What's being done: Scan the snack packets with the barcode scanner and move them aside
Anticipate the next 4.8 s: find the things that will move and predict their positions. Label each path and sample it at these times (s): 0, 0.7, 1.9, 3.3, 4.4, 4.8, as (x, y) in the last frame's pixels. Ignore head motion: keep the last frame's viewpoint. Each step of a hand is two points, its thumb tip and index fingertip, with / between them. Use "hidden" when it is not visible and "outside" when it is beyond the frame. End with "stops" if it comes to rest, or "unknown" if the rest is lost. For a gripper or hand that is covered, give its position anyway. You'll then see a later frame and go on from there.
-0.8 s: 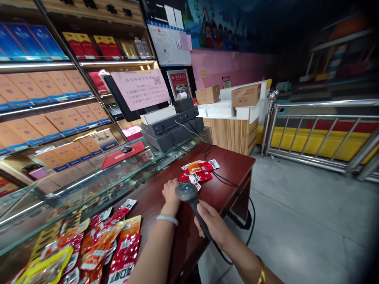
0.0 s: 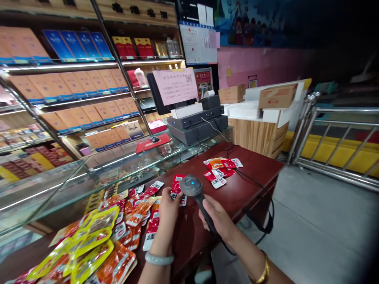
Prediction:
gray handheld barcode scanner: (195, 192) (186, 195) (228, 187) (160, 205) (244, 189) (217, 194)
red and white snack packet: (225, 172) (225, 172) (225, 172) (225, 172) (223, 178) (199, 190)
left hand: (180, 192)/(174, 191) (158, 192)/(157, 196) (209, 180)/(209, 182) (126, 212)/(118, 215) (221, 183)/(217, 178) (200, 195)/(192, 193)
right hand: (203, 199)/(198, 205) (194, 200)/(187, 205) (235, 192)/(224, 192) (166, 214)/(165, 219) (253, 195)/(241, 195) (227, 202)/(216, 203)

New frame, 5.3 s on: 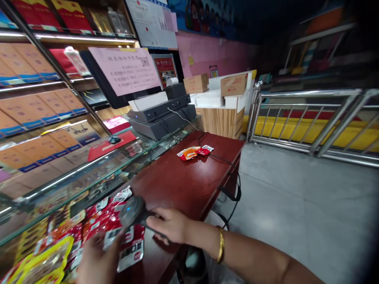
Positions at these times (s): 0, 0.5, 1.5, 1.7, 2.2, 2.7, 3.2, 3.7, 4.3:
gray handheld barcode scanner: (138, 214) (178, 175) (193, 161) (168, 176) (114, 222) (163, 189) (194, 166) (195, 165) (176, 180)
orange snack packet: (188, 153) (188, 153) (181, 161) (157, 178) (90, 230) hidden hidden hidden hidden
red and white snack packet: hidden hidden hidden (183, 157) (183, 157) (183, 157) (183, 157) (178, 162) (157, 187)
right hand: (147, 220)/(147, 226) (184, 178)/(180, 186) (197, 163)/(193, 171) (174, 178)/(172, 186) (123, 223)/(128, 233) (170, 191)/(169, 202) (201, 167)/(195, 175) (201, 166)/(194, 173) (184, 181)/(179, 189)

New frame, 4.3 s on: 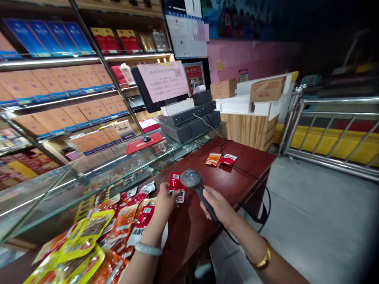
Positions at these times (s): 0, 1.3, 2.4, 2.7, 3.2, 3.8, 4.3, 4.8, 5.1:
gray handheld barcode scanner: (196, 185) (202, 177) (210, 174) (173, 197) (168, 202) (216, 173) (246, 164) (234, 170) (196, 187)
orange snack packet: (213, 159) (213, 159) (192, 174) (162, 195) hidden hidden hidden hidden hidden
red and white snack packet: (228, 159) (228, 159) (228, 159) (228, 159) (228, 159) (228, 159) (228, 158) (215, 160) (170, 174)
left hand: (178, 189)/(171, 187) (175, 180)/(168, 177) (193, 182)/(187, 179) (166, 204)/(159, 202) unknown
right hand: (203, 187)/(198, 194) (209, 180)/(203, 188) (218, 179)/(209, 184) (182, 202)/(176, 206) (174, 205)/(172, 211) (223, 177)/(215, 183) (252, 167)/(243, 172) (241, 174)/(235, 181) (205, 194)/(200, 204)

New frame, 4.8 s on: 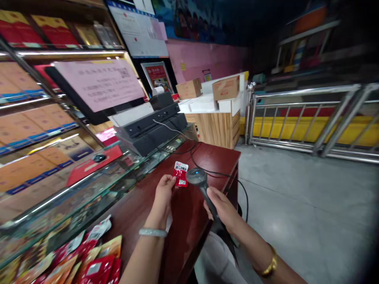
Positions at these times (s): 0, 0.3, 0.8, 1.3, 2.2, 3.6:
gray handheld barcode scanner: (201, 183) (153, 225) outside (117, 273) (177, 201) (162, 216)
red and white snack packet: (181, 174) (119, 213) (54, 275) (97, 252) (169, 181) (169, 181)
red and white snack packet: hidden hidden hidden hidden (84, 249) (124, 208)
left hand: (177, 175)/(173, 181) (114, 225)/(112, 231) outside (90, 258)/(87, 267) (160, 198)/(156, 199) (134, 207)/(128, 207)
right hand: (207, 188)/(204, 196) (163, 235)/(161, 246) outside (124, 280)/(129, 276) (183, 206)/(188, 216) (168, 225)/(169, 226)

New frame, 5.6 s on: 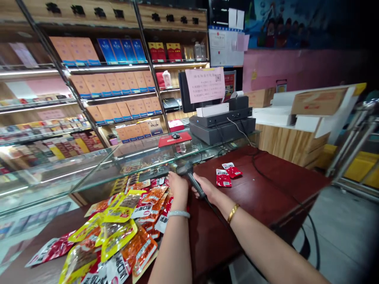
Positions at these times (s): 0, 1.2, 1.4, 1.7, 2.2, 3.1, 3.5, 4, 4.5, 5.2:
gray handheld barcode scanner: (189, 174) (227, 180) (232, 186) (234, 192) (246, 191) (204, 220) (208, 224) (239, 218) (245, 213) (225, 224)
red and white snack packet: (165, 215) (165, 215) (165, 215) (165, 215) (165, 215) (165, 215) (172, 215) (211, 217) (234, 210) (234, 210)
red and white snack packet: hidden (210, 188) (212, 188) (217, 192) (225, 191) (237, 189) stops
red and white snack packet: hidden hidden hidden hidden (180, 228) (180, 228) (180, 228) (180, 228) (180, 228) (190, 223)
right hand: (193, 170)/(194, 182) (235, 184)/(231, 194) (241, 190)/(237, 200) (243, 196)/(239, 205) (255, 197)/(250, 206) (213, 230)/(206, 227) (218, 238)/(209, 229) (252, 231)/(247, 246) (254, 225)/(253, 241) (238, 239)/(233, 251)

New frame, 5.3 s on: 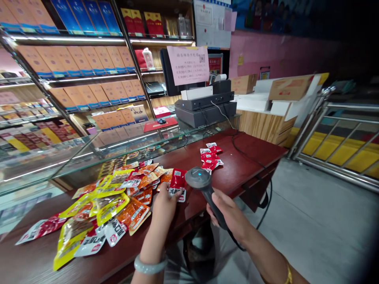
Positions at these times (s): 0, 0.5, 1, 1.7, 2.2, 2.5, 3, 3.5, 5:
gray handheld barcode scanner: (203, 184) (209, 174) (205, 170) (204, 179) (206, 177) (214, 167) (205, 171) (179, 180) (203, 174)
red and white snack packet: (178, 185) (196, 174) (209, 160) stops
orange snack packet: (166, 176) (166, 176) (168, 174) (183, 185) (186, 178) (202, 156) (214, 152) stops
orange snack packet: hidden (155, 174) (155, 174) (155, 174) (155, 174) (155, 174) (155, 174) (157, 173) (185, 178)
left hand: (178, 191)/(173, 188) (195, 179)/(191, 177) (182, 187)/(171, 175) (182, 191)/(175, 188) (184, 183)/(179, 183) (200, 170)/(195, 163) (181, 177)/(176, 168) (160, 181)/(156, 171) (182, 178)/(177, 178)
right hand: (212, 193)/(206, 199) (216, 179)/(214, 189) (211, 175)/(207, 181) (212, 185)/(204, 188) (214, 183)/(209, 191) (221, 172)/(216, 180) (212, 177)/(208, 185) (186, 182)/(184, 192) (211, 179)/(203, 185)

